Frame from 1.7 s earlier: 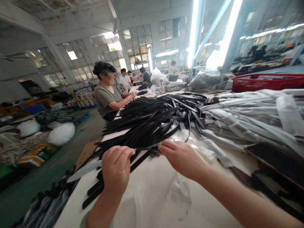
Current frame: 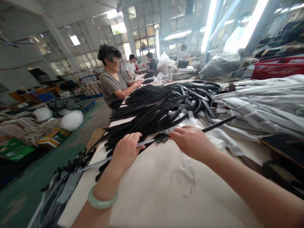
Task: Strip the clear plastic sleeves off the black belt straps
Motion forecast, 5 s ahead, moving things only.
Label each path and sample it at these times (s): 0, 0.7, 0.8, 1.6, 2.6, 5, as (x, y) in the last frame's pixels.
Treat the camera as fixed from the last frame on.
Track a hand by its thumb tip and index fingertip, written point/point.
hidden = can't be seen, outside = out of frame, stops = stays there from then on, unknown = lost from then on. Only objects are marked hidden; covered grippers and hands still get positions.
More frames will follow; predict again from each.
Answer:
black belt strap: (159, 139) (158, 135) (157, 134) (155, 138) (144, 145) hidden
clear plastic sleeve: (100, 163) (106, 156) (110, 153) (115, 154) (132, 150) hidden
left hand: (146, 145)/(143, 138) (151, 143)/(142, 144) (149, 142)/(140, 143) (150, 142)/(145, 143) (126, 156)/(121, 156) (189, 149)/(184, 135)
right hand: (171, 138)/(172, 140) (169, 140)/(171, 139) (173, 137)/(169, 130) (161, 143)/(160, 135) (171, 140)/(169, 138) (178, 135)/(173, 133)

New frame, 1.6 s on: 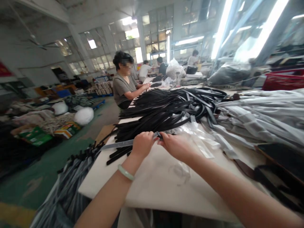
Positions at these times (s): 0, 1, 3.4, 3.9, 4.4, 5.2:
black belt strap: (158, 135) (149, 139) hidden hidden hidden hidden
clear plastic sleeve: (124, 144) (138, 142) hidden hidden hidden hidden
clear plastic sleeve: hidden hidden (184, 148) hidden hidden (158, 141)
left hand: (154, 138)/(149, 139) (133, 147)/(129, 146) (186, 145)/(183, 134) unknown
right hand: (163, 140)/(163, 133) (172, 137)/(171, 136) (179, 135)/(175, 133) (180, 132)/(176, 132) (179, 133)/(178, 136) (163, 143)/(163, 145)

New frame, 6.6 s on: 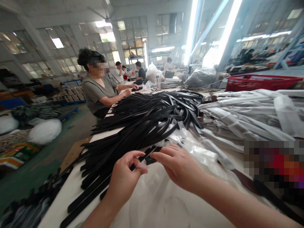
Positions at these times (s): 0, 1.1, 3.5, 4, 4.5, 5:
black belt strap: (150, 160) (151, 161) (160, 164) (158, 160) (157, 162) (161, 170)
clear plastic sleeve: (141, 174) (141, 176) hidden hidden (143, 193) (132, 219)
right hand: (163, 159)/(152, 159) (158, 163)/(153, 162) (163, 154)/(166, 154) (165, 149)/(168, 150) (163, 149)/(168, 149) (162, 157)/(165, 161)

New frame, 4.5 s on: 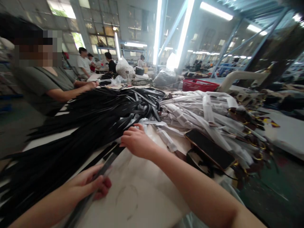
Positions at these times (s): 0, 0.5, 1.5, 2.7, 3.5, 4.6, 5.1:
black belt strap: (110, 161) (111, 169) (73, 213) (86, 194) (72, 194) (90, 183) (95, 182)
clear plastic sleeve: (88, 199) outside outside (75, 204) (51, 206) outside outside
left hand: (104, 176)/(108, 178) (104, 175)/(104, 190) outside (73, 223)/(64, 200) unknown
right hand: (118, 147)/(123, 146) (115, 155)/(117, 158) (93, 209)/(101, 195) (109, 171)/(107, 174) (112, 164)/(112, 168) (107, 175)/(108, 174) (108, 174)/(106, 172)

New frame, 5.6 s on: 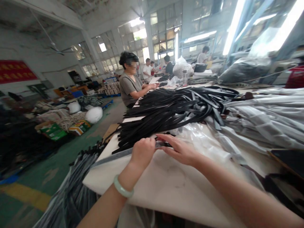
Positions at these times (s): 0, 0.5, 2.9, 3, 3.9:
black belt strap: (159, 145) (129, 154) hidden hidden hidden
left hand: (157, 146)/(152, 145) (161, 148)/(160, 145) unknown
right hand: (167, 148)/(158, 137) (160, 148)/(156, 141) unknown

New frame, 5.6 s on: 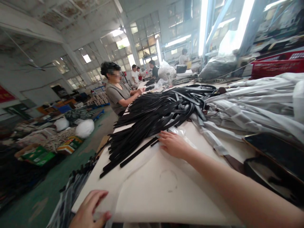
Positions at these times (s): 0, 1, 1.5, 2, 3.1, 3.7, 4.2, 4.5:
black belt strap: (139, 152) (137, 141) (139, 147) (130, 171) (139, 163) (145, 169) (147, 168) (149, 167)
clear plastic sleeve: (133, 174) (151, 146) (158, 134) (154, 136) (156, 152) (156, 154) (154, 151) (153, 148)
left hand: (107, 206)/(106, 194) (120, 147)/(118, 143) (106, 133)/(109, 132) (99, 146)/(100, 146) (152, 142)/(148, 146) (150, 142)/(145, 146) (150, 140)/(150, 143) (152, 142)/(151, 143)

